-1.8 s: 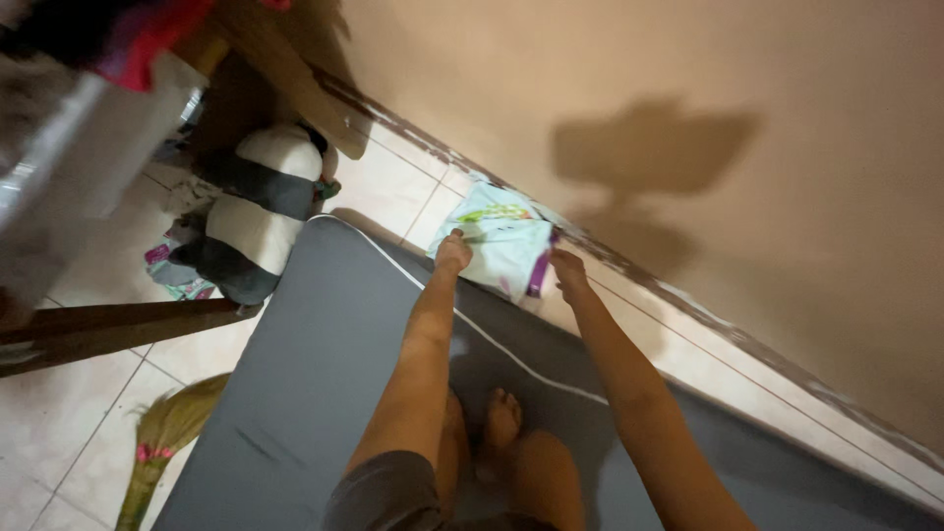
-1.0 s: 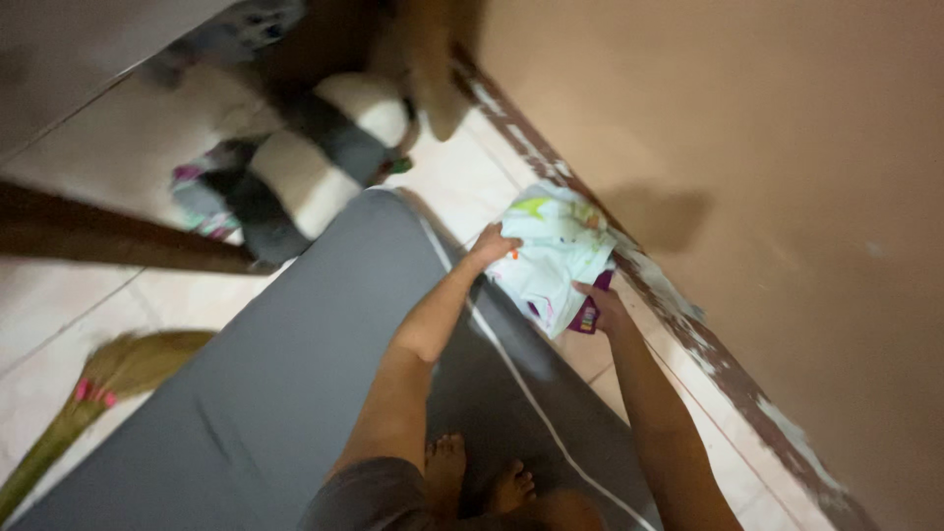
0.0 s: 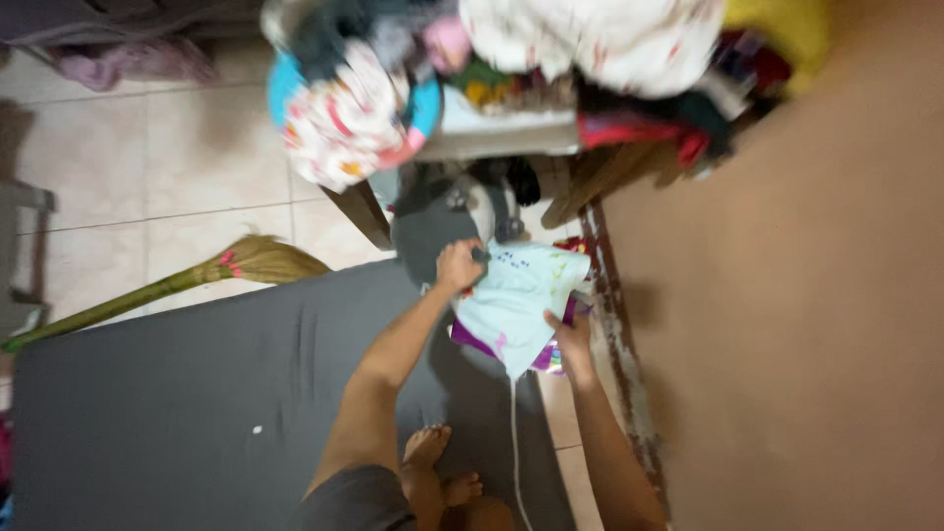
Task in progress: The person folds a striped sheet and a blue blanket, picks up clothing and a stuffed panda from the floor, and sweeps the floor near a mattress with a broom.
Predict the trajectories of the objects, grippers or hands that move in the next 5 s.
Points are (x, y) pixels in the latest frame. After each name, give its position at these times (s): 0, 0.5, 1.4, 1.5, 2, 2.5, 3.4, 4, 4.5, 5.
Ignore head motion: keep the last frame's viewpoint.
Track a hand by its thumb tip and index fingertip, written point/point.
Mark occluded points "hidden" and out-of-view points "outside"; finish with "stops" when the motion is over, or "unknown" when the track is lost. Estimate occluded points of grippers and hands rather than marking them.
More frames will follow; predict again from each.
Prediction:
light blue printed cloth with purple edge: (522, 302) (531, 327) (522, 238) (514, 213) hidden outside outside outside hidden hidden
stuffed panda: (443, 229) (273, 355) outside outside outside outside outside outside hidden hidden
left hand: (471, 259)/(475, 246) (255, 264)/(236, 247) outside outside (412, 28)/outside (398, 66)/outside (250, 99)/(187, 51) outside outside outside
right hand: (546, 314)/(551, 303) (615, 351)/(614, 333) (640, 281)/(645, 272) (641, 258)/(647, 248) outside outside (384, 94)/(384, 84) outside outside outside

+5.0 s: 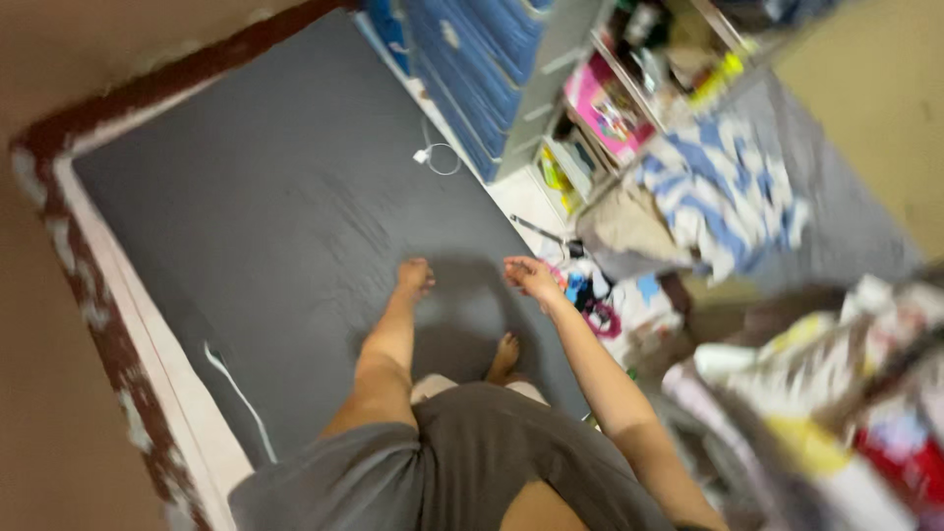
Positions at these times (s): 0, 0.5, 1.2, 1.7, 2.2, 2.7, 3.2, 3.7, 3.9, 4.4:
white charger with cable: (431, 156) (431, 156) (437, 150) (445, 189) (444, 98) (582, 91) (769, 125) (755, 149) (780, 161) (780, 161)
left hand: (428, 256)/(433, 253) (414, 204)/(417, 206) (429, 144)/(425, 141) (439, 175)/(431, 170) (449, 86)/(448, 95) (600, 80)/(598, 91) (789, 114)/(785, 95) (744, 131)/(727, 105) (739, 136)/(719, 117) (557, 209)/(546, 200)
right hand: (507, 267)/(505, 263) (483, 165)/(477, 166) (452, 118)/(450, 118) (458, 143)/(456, 143) (455, 118)/(454, 92) (583, 159)/(572, 163) (779, 178)/(770, 184) (743, 165)/(751, 158) (733, 173)/(735, 166) (582, 235)/(573, 227)

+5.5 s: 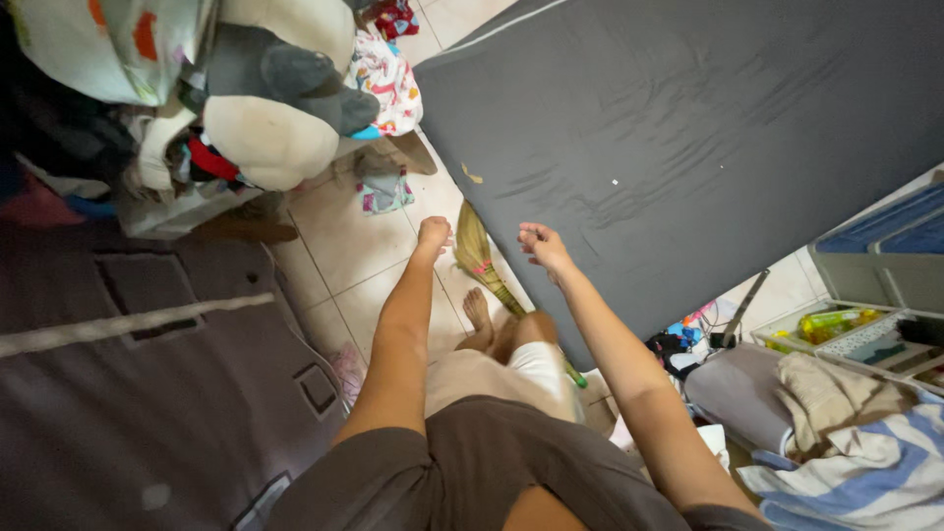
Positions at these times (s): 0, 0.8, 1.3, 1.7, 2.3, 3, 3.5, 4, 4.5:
straw broom with green-tipped handle: (494, 280) (494, 280) (500, 292) (498, 268) (679, 244) outside outside outside outside
left hand: (449, 222)/(452, 216) (521, 264)/(524, 259) (506, 289)/(510, 286) (494, 268)/(504, 260) (613, 228)/(638, 214) outside outside outside outside
right hand: (522, 234)/(521, 227) (544, 270)/(544, 261) (529, 280)/(529, 274) (513, 275)/(513, 269) (699, 240)/(728, 241) outside outside outside outside

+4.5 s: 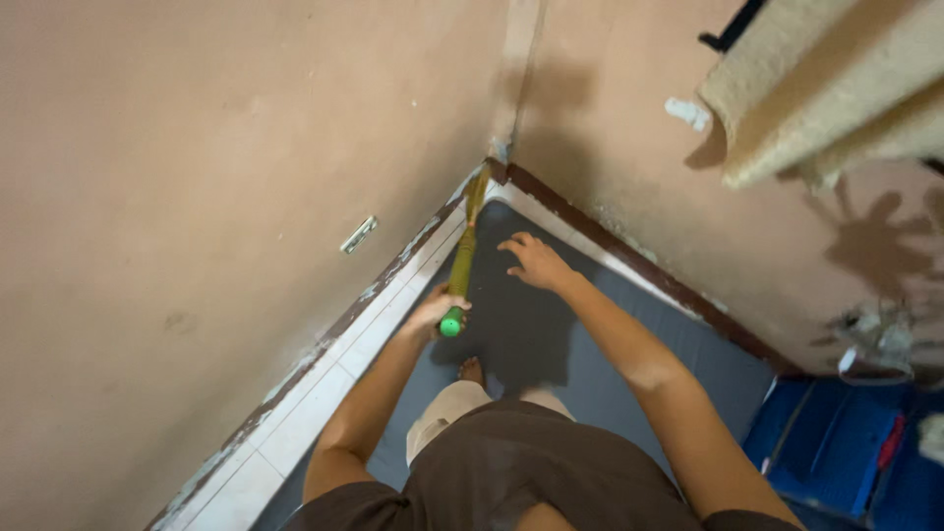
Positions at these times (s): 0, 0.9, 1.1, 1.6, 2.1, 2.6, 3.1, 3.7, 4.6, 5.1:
straw broom with green-tipped handle: (465, 254) (488, 174) (486, 171) (466, 186) (480, 188) (502, 189) (464, 217) (485, 188) (393, 320) (406, 276)
left hand: (466, 304)/(459, 286) (521, 169)/(523, 165) (511, 172)/(513, 168) (493, 192)/(493, 187) (505, 184)/(506, 180) (495, 179)/(500, 177) (428, 219)/(433, 222) (464, 188)/(468, 187) (405, 303)/(408, 301) (383, 282)/(389, 281)
right hand: (510, 274)/(500, 246) (526, 155)/(514, 145) (522, 162)/(509, 152) (510, 166)/(501, 161) (516, 170)/(510, 168) (513, 174)/(504, 173) (507, 204)/(503, 200) (488, 173)/(480, 166) (429, 263)/(417, 268) (382, 287)/(374, 298)

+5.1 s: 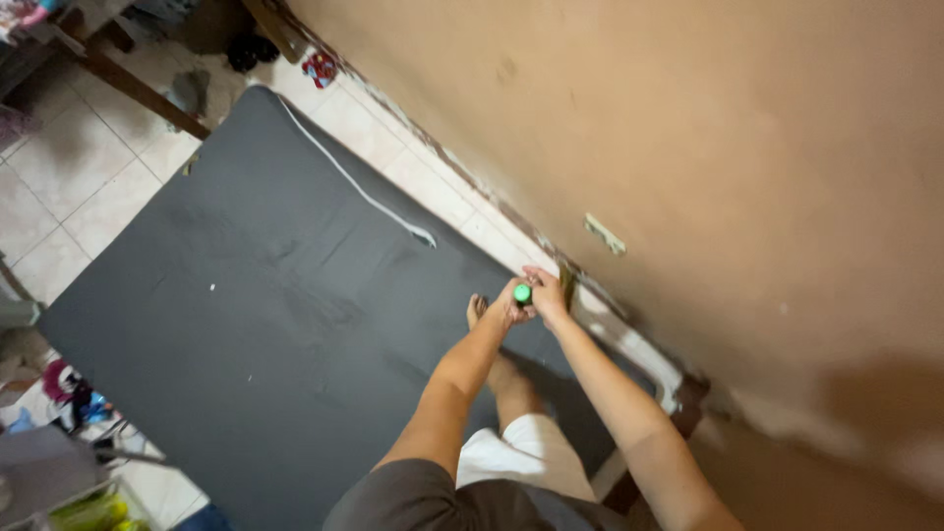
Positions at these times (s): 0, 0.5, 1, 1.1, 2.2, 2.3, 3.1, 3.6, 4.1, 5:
straw broom with green-tipped handle: (549, 292) (468, 222) (430, 200) (453, 223) (227, 180) (211, 198) (223, 230) stops
small red patterned garment: (320, 68) (320, 68) (320, 68) (320, 68) (320, 68) (320, 68) (320, 68) (330, 72) (290, 77) (272, 81)
cream white cloth: hidden hidden (225, 86) (225, 86) (225, 86) (225, 86) (225, 86) (225, 86) (225, 86) (246, 75)
left hand: (536, 273)/(537, 280) (440, 158)/(432, 170) (409, 180)/(411, 181) (410, 194)/(412, 192) (204, 74)/(194, 76) (204, 73)/(194, 80) (301, 77)/(303, 76) (326, 82)/(333, 80) (267, 72)/(265, 66) (251, 89)/(245, 81)
right hand: (531, 271)/(520, 262) (493, 201)/(479, 191) (463, 178)/(454, 175) (454, 174)/(445, 171) (273, 68)/(260, 64) (274, 53)/(264, 48) (316, 60)/(313, 51) (332, 85)/(337, 68) (291, 82)/(288, 63) (270, 81)/(261, 73)

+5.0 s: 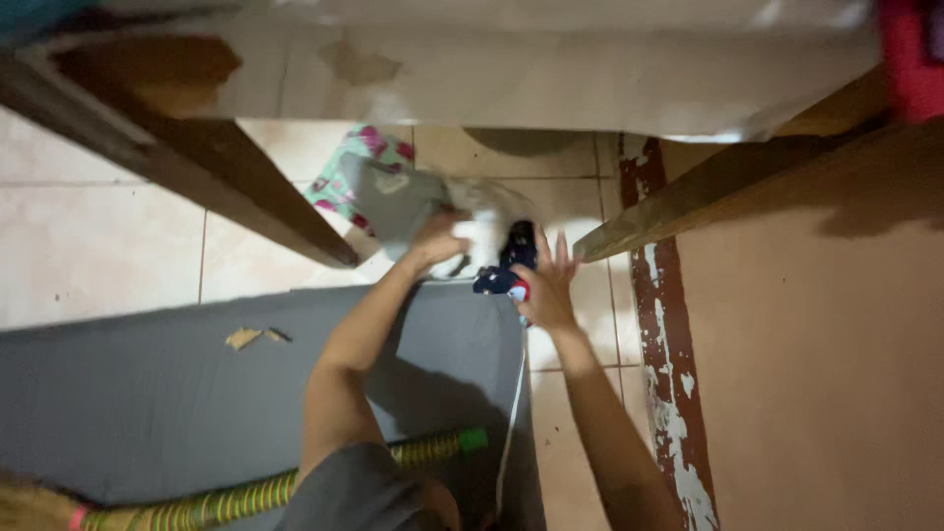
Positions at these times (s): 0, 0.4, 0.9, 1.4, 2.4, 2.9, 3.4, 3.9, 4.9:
straw broom with green-tipped handle: (207, 506) (207, 506) (207, 506) (207, 506) (207, 506) (207, 506) (207, 506) (212, 485) hidden
small red patterned garment: (521, 299) (526, 335) (536, 354) hidden hidden hidden hidden hidden hidden
dark navy patterned garment: (509, 261) (495, 301) (525, 299) hidden hidden hidden hidden hidden hidden
cream white cloth: (484, 224) (486, 259) (558, 244) hidden hidden hidden hidden hidden hidden
gray and mint floral garment: (376, 189) (393, 212) (486, 213) hidden hidden hidden hidden hidden hidden
left hand: (469, 246)/(471, 218) (438, 217)/(404, 196) (504, 247)/(497, 230) unknown
right hand: (516, 297)/(516, 273) (508, 319)/(507, 292) (533, 323)/(548, 292) unknown

